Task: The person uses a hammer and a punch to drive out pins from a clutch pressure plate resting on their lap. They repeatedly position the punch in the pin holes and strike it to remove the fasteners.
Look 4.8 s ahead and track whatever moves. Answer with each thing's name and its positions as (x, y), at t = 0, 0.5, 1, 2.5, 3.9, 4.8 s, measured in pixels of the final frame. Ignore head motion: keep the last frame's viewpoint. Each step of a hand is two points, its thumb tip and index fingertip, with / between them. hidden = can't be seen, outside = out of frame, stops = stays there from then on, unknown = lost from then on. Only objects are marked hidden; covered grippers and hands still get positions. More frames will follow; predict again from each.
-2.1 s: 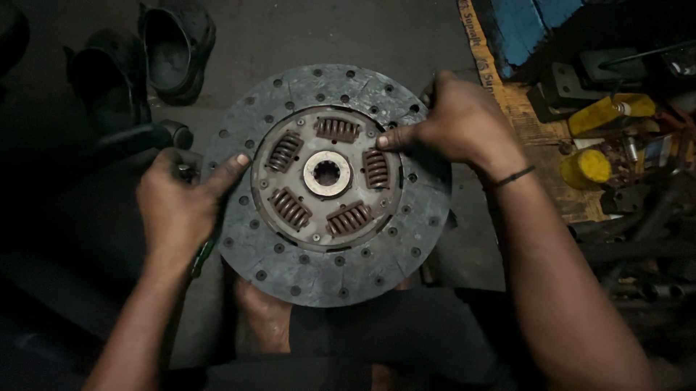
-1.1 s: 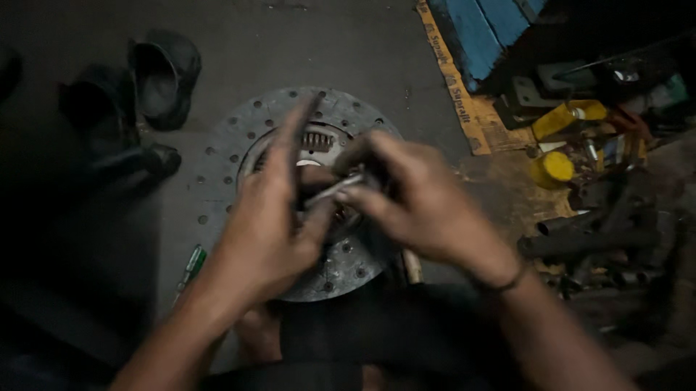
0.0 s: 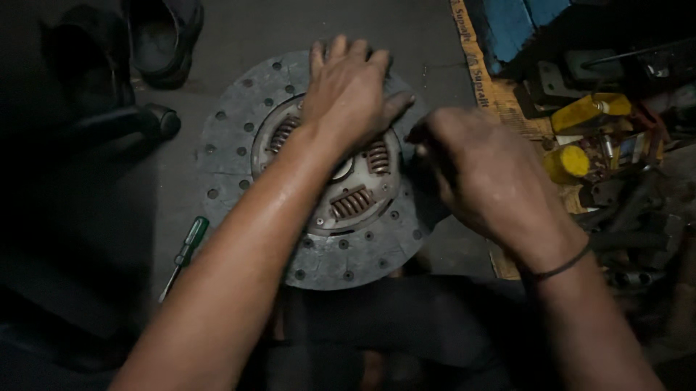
metal punch tool with dark handle: (422, 147) (427, 128) (421, 120) (416, 129) (431, 157) (405, 135)
left hand: (408, 101)/(382, 58) (424, 99)/(374, 59) (414, 102)/(375, 42) (414, 100)/(365, 57) (413, 84)/(359, 57) (411, 81)/(358, 44)
right hand: (425, 153)/(439, 139) (436, 114)/(432, 121) (421, 107)/(431, 106) (435, 98)/(451, 101) (426, 167)/(451, 155) (432, 127)/(425, 130)

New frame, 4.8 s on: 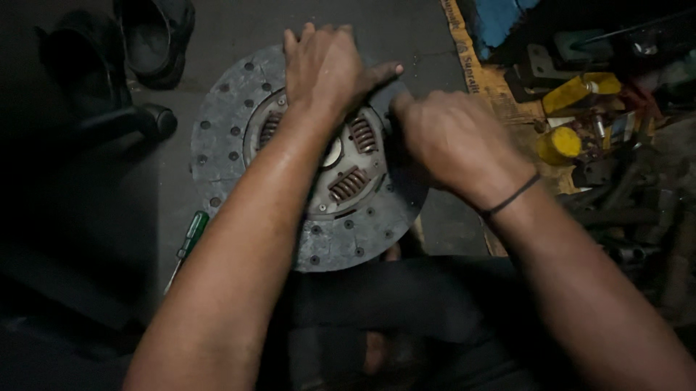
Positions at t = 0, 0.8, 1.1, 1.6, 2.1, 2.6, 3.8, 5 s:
metal punch tool with dark handle: (396, 122) (405, 103) (395, 86) (365, 84) (372, 94) (358, 106) (403, 113) (401, 117)
left hand: (399, 70)/(346, 37) (391, 70)/(335, 44) (388, 69)/(336, 42) (343, 51)/(332, 41) (383, 69)/(321, 72) (374, 66)/(320, 71) (384, 66)/(325, 70) (381, 62)/(325, 69)
right hand: (420, 113)/(414, 116) (402, 106)/(420, 103) (415, 36)/(403, 50) (350, 90)/(370, 95) (371, 93)/(368, 100) (341, 104)/(362, 110) (421, 110)/(436, 124) (427, 99)/(399, 99)

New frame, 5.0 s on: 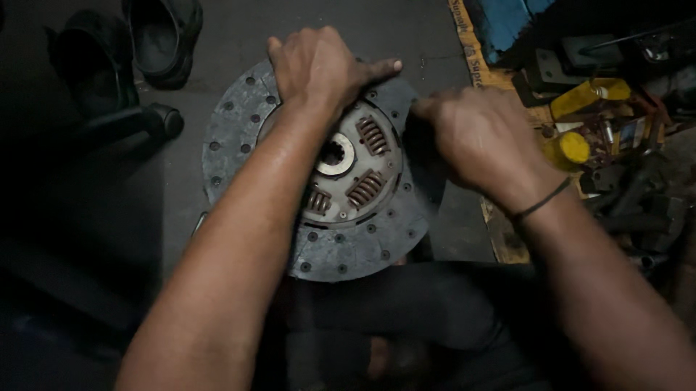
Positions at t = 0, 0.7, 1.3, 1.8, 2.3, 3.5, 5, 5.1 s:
metal punch tool with dark handle: (416, 122) (421, 119) (422, 127) (421, 150) (422, 139) (425, 138) (402, 75) (410, 89)
left hand: (395, 66)/(338, 73) (397, 67)/(337, 73) (397, 69)/(336, 72) (393, 63)/(336, 62) (389, 61)/(332, 69) (388, 65)/(335, 73) (376, 59)/(329, 68) (381, 58)/(324, 65)
right hand: (443, 104)/(414, 104) (448, 99)/(420, 99) (446, 127)/(436, 126) (433, 170)/(430, 145) (417, 129)/(431, 168) (446, 94)/(446, 127) (398, 64)/(413, 56) (415, 72)/(417, 68)

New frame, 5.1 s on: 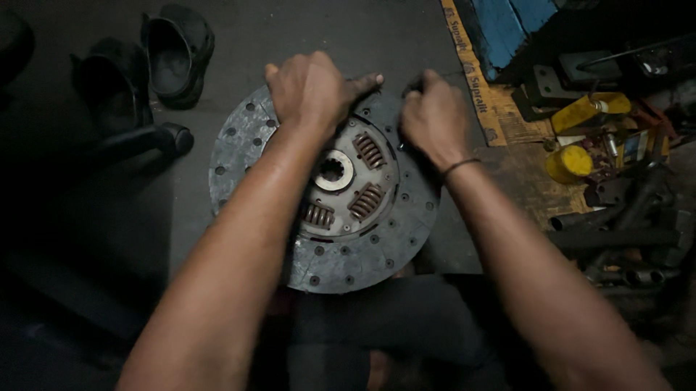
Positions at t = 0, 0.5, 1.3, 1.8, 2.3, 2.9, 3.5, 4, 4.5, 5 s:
metal punch tool with dark handle: (411, 109) (415, 133) (403, 131) (361, 108) (408, 163) (409, 147) (414, 142) (408, 137) (424, 139) (425, 143)
left hand: (382, 81)/(329, 89) (381, 80)/(329, 88) (379, 82)/(331, 93) (362, 80)/(327, 83) (371, 77)/(321, 92) (369, 78)/(321, 96) (370, 79)/(327, 101) (360, 69)/(318, 84) stops
right hand: (415, 93)/(417, 88) (428, 103)/(439, 99) (404, 90)/(412, 80) (356, 107)/(374, 96) (386, 181)/(400, 191) (406, 147)/(431, 147) (425, 117)/(438, 135) (367, 71)/(403, 113) (369, 94)/(388, 106) (408, 86)/(413, 111)

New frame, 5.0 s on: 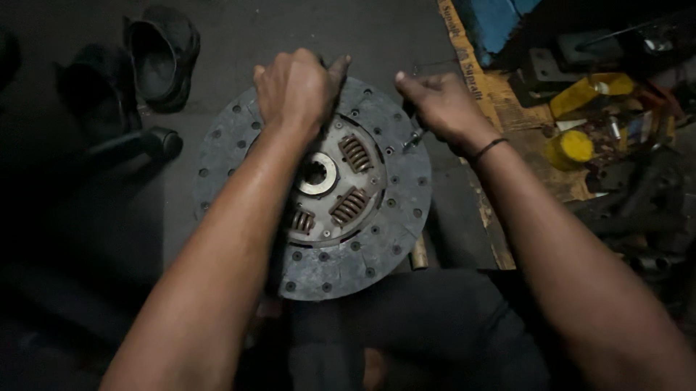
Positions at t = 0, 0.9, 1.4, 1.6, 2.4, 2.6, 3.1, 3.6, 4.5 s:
metal punch tool with dark handle: (418, 136) (430, 88) (416, 94) (417, 89) (374, 113) (418, 103) (410, 101) (454, 104) (425, 101)
left hand: (348, 59)/(320, 82) (347, 57)/(319, 83) (350, 56)/(320, 79) (351, 57)/(323, 82) (339, 54)/(307, 81) (336, 61)/(306, 91) (337, 57)/(308, 73) (339, 56)/(315, 83) (340, 53)/(312, 77)
right hand: (397, 79)/(405, 104) (428, 87)/(444, 59) (427, 81)/(432, 81) (420, 97)/(432, 73) (378, 128)/(386, 116) (408, 98)/(407, 115) (422, 36)/(412, 80) (496, 32)/(471, 74) (420, 110)/(431, 93)

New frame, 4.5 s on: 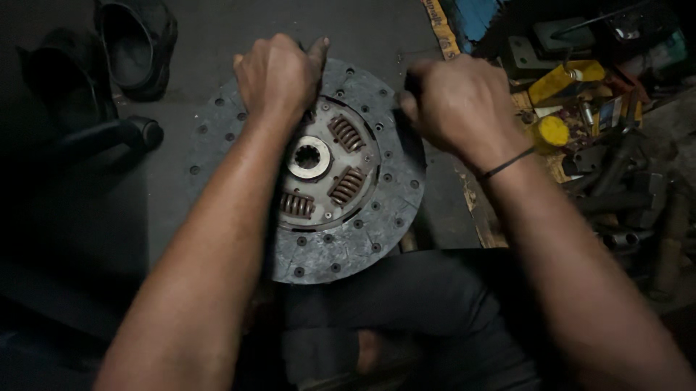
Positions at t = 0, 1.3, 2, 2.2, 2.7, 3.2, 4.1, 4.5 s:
clutch disc with springs: (308, 166) (311, 167) (311, 164) (309, 165) (299, 155) (301, 160) (302, 165) (302, 167)
metal punch tool with dark handle: (412, 89) (416, 102) (417, 104) (418, 107) (418, 107) (430, 85) (402, 55) (406, 94)
left hand: (326, 41)/(297, 66) (327, 38)/(296, 59) (328, 37)/(299, 66) (344, 59)/(303, 82) (286, 36)/(249, 67) (303, 45)/(272, 79) (317, 46)/(281, 79) (326, 51)/(287, 78)
right hand: (407, 98)/(418, 81) (435, 119)/(421, 93) (433, 122)/(426, 98) (431, 124)/(428, 93) (394, 131)/(417, 99) (414, 95)/(420, 81) (382, 50)/(400, 61) (399, 58)/(419, 69)

